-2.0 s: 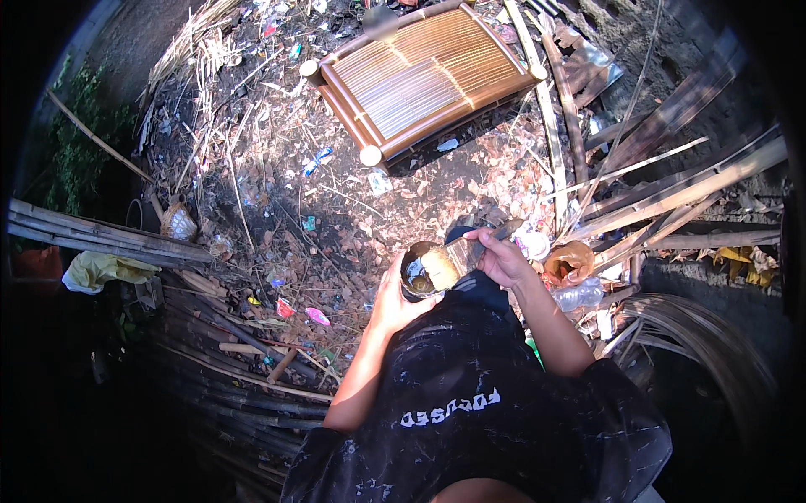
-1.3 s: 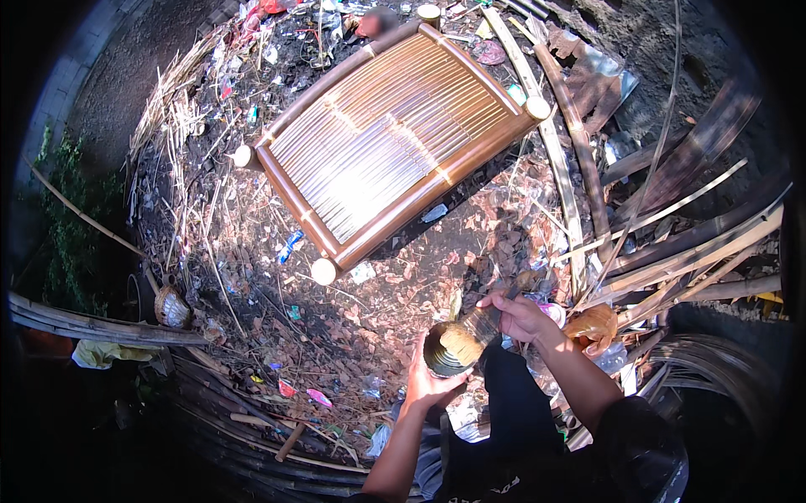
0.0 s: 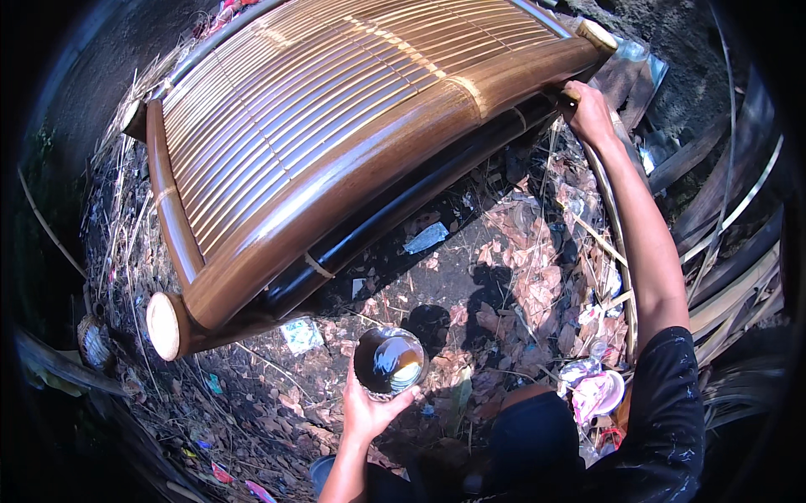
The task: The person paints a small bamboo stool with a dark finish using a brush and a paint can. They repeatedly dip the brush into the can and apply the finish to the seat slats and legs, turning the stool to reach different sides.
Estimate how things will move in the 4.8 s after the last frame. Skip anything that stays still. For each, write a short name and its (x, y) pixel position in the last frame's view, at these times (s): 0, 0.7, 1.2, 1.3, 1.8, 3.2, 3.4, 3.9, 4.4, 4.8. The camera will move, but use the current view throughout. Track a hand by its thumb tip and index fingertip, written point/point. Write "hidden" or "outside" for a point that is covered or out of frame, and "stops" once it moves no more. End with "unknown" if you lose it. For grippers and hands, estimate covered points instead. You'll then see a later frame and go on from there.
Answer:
green varnish can: (390, 361) (382, 385) (368, 402) (377, 406) (360, 412) (348, 386) (329, 399) (296, 427) (282, 430) (281, 435)
wooden-handled paintbrush: (567, 98) (397, 201) (348, 234) (310, 265) (380, 218) (522, 108) (405, 184) (427, 251) (271, 363) (234, 377)
left hand: (417, 387)/(376, 344) (409, 413)/(364, 364) (394, 433)/(348, 379) (397, 440)/(350, 382) (386, 447)/(352, 388) (386, 419)/(338, 377) (370, 428)/(322, 387) (340, 453)/(295, 419) (327, 454)/(273, 422) (326, 463)/(273, 424)
right hand: (551, 101)/(552, 87) (394, 203)/(405, 187) (334, 235)/(346, 209) (297, 267)/(305, 234) (375, 222)/(384, 206) (502, 115)/(501, 100) (392, 199)/(395, 180) (387, 252)/(394, 232) (264, 352)/(247, 341) (235, 381)/(208, 382)

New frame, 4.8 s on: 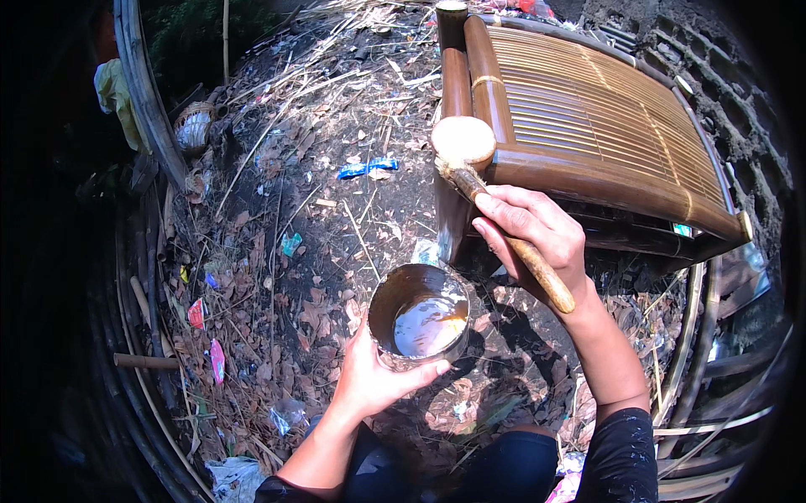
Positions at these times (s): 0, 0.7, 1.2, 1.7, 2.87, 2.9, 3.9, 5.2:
green varnish can: (419, 313) (453, 303) (392, 302) (396, 302) (422, 316) (429, 315) (561, 322) (514, 337)
wooden-handled paintbrush: (497, 224) (512, 55) (522, 225) (458, 283) (644, 268) (656, 273) (688, 279) (688, 241)
left hand: (444, 366)/(411, 301) (465, 356)/(431, 277) (421, 351)/(388, 297) (433, 348)/(394, 300) (436, 349)/(405, 302) (444, 348)/(413, 302) (562, 347)/(556, 316) (528, 373)/(516, 332)
right hand: (477, 230)/(473, 206) (477, 76)/(484, 71) (517, 240)/(506, 225) (462, 284)/(452, 274) (640, 263)/(647, 253) (656, 266)/(664, 258) (684, 283)/(689, 270) (686, 225)/(696, 216)

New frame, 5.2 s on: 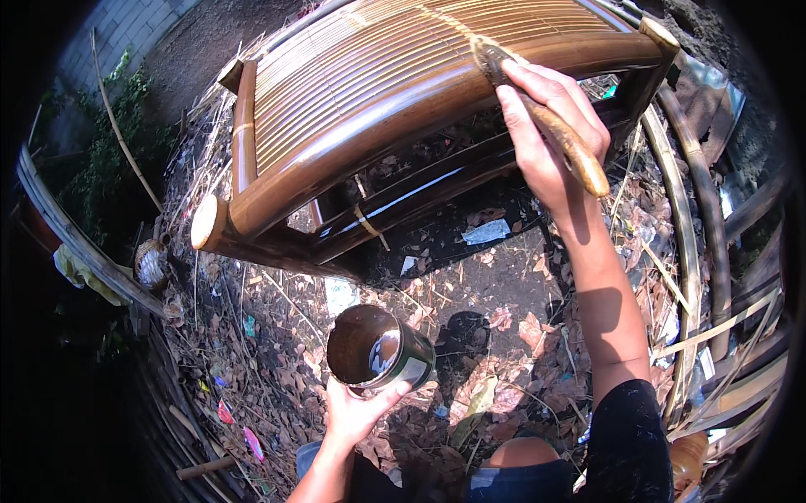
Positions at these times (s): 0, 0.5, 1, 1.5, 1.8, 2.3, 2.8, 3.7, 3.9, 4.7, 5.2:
green varnish can: (379, 350) (311, 361) (331, 346) (365, 333) (385, 324) (375, 333) (347, 339) (231, 399) (244, 396) (144, 415) (116, 405)
wooden-handled paintbrush: (535, 111) (364, 225) (610, 113) (714, 107) (645, 156) (609, 163) (612, 163) (470, 194) (622, 146) (365, 264) (285, 209)
left hand: (413, 382)/(387, 341) (337, 389)/(307, 354) (351, 372)/(318, 338) (383, 360)/(350, 326) (404, 354)/(374, 317) (399, 362)/(360, 324) (374, 369)/(342, 335) (254, 416)/(225, 397) (266, 414)/(237, 397) (158, 436)/(144, 414) (118, 424)/(114, 394)
right hand: (515, 91)/(516, 67) (373, 207)/(369, 198) (622, 103)/(611, 101) (699, 90)/(699, 87) (646, 141)/(649, 142) (608, 161)/(610, 149) (610, 156)/(612, 148) (461, 196)/(463, 176) (596, 142)/(601, 128) (374, 258)/(385, 224) (266, 195)/(307, 169)

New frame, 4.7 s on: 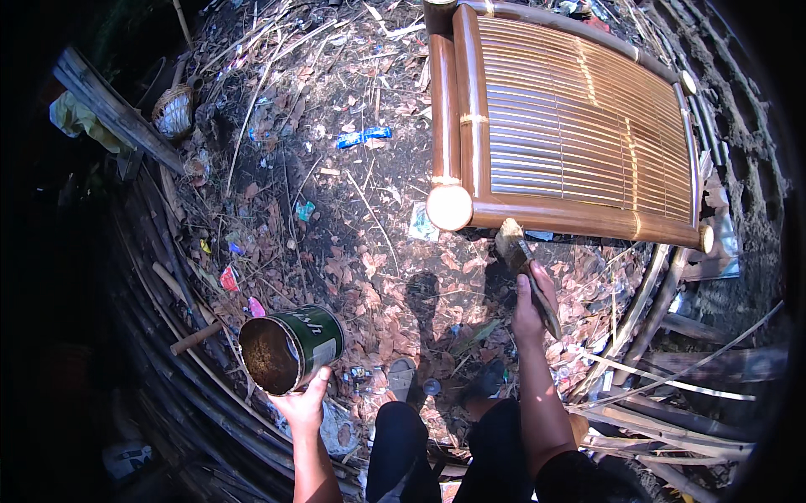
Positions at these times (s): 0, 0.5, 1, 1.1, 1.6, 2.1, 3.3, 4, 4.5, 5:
green varnish can: (290, 348) (252, 348) (212, 225) (213, 209) (205, 134) (226, 40) outside hidden hidden outside
wooden-handled paintbrush: (528, 273) (558, 281) (422, 131) (442, 86) (409, 64) outside hidden hidden hidden hidden
left hand: (326, 369)/(279, 344) (282, 375)/(226, 329) (231, 247)/(200, 226) (232, 230)/(202, 209) (216, 143)/(192, 132) (219, 57)/(221, 32) outside unknown
right hand: (536, 275)/(547, 260) (554, 270)/(565, 257) (428, 133)/(432, 124) (438, 88)/(439, 82) (408, 71)/(408, 65) outside unknown

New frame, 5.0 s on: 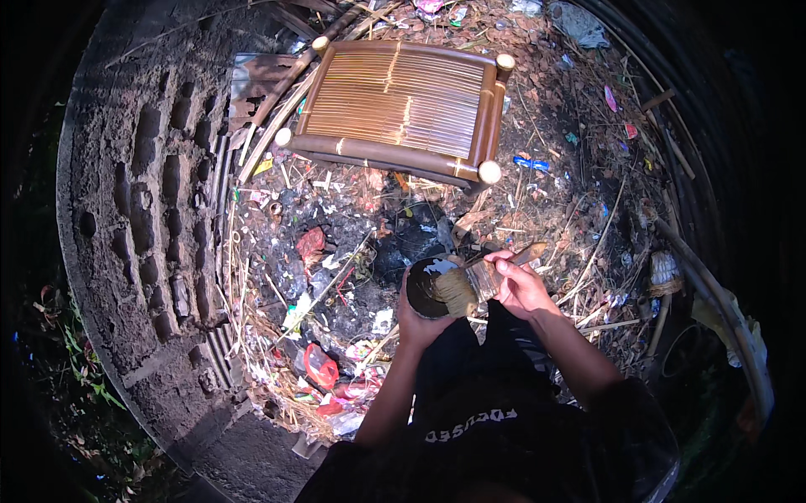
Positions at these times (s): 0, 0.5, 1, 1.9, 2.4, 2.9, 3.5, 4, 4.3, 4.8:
green varnish can: (436, 288) (445, 252) (427, 208) (406, 208) (408, 210) (401, 209) (410, 206) (411, 205) (408, 208) (404, 208)
wooden-handled paintbrush: (486, 273) (528, 269) (502, 216) (489, 205) (475, 207) (497, 191) (489, 191) (516, 194) (495, 200) (474, 200)
left hand: (458, 314)/(412, 269) (453, 277)/(431, 225) (437, 227)/(423, 198) (419, 222)/(406, 207) (418, 223)/(406, 207) (409, 219)/(396, 205) (418, 216)/(409, 203) (421, 217)/(409, 202) (421, 220)/(408, 205) (418, 220)/(399, 205)
right hand: (499, 263)/(486, 257) (539, 268)/(532, 255) (500, 218)/(500, 208) (488, 207)/(484, 201) (478, 210)/(468, 203) (499, 193)/(499, 182) (488, 187)/(490, 184) (511, 195)/(515, 184) (491, 200)/(489, 196) (477, 205)/(471, 196)

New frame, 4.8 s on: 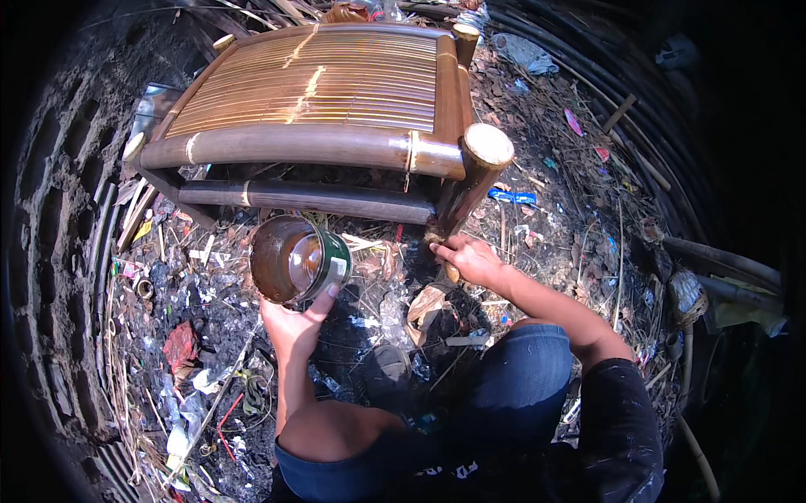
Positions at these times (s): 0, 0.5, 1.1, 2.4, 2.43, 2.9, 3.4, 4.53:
green varnish can: (300, 260) (306, 259) (322, 247) (323, 248) (326, 248) (326, 248) (333, 244) (305, 259)
wooden-handled paintbrush: (442, 253) (557, 216) (556, 108) (531, 114) (531, 111) (551, 125) (539, 94) (575, 210)
left hand: (332, 286)/(290, 256) (335, 281)/(305, 257) (343, 272)/(304, 239) (353, 273)/(316, 239) (354, 273)/(316, 239) (352, 271)/(318, 239) (356, 269)/(322, 237) (336, 282)/(299, 253)
right hand: (449, 260)/(435, 248) (541, 216)/(536, 202) (546, 89)/(541, 97) (525, 100)/(522, 106) (518, 96)/(516, 101) (535, 121)/(535, 121) (515, 97)/(514, 92) (559, 212)/(559, 195)

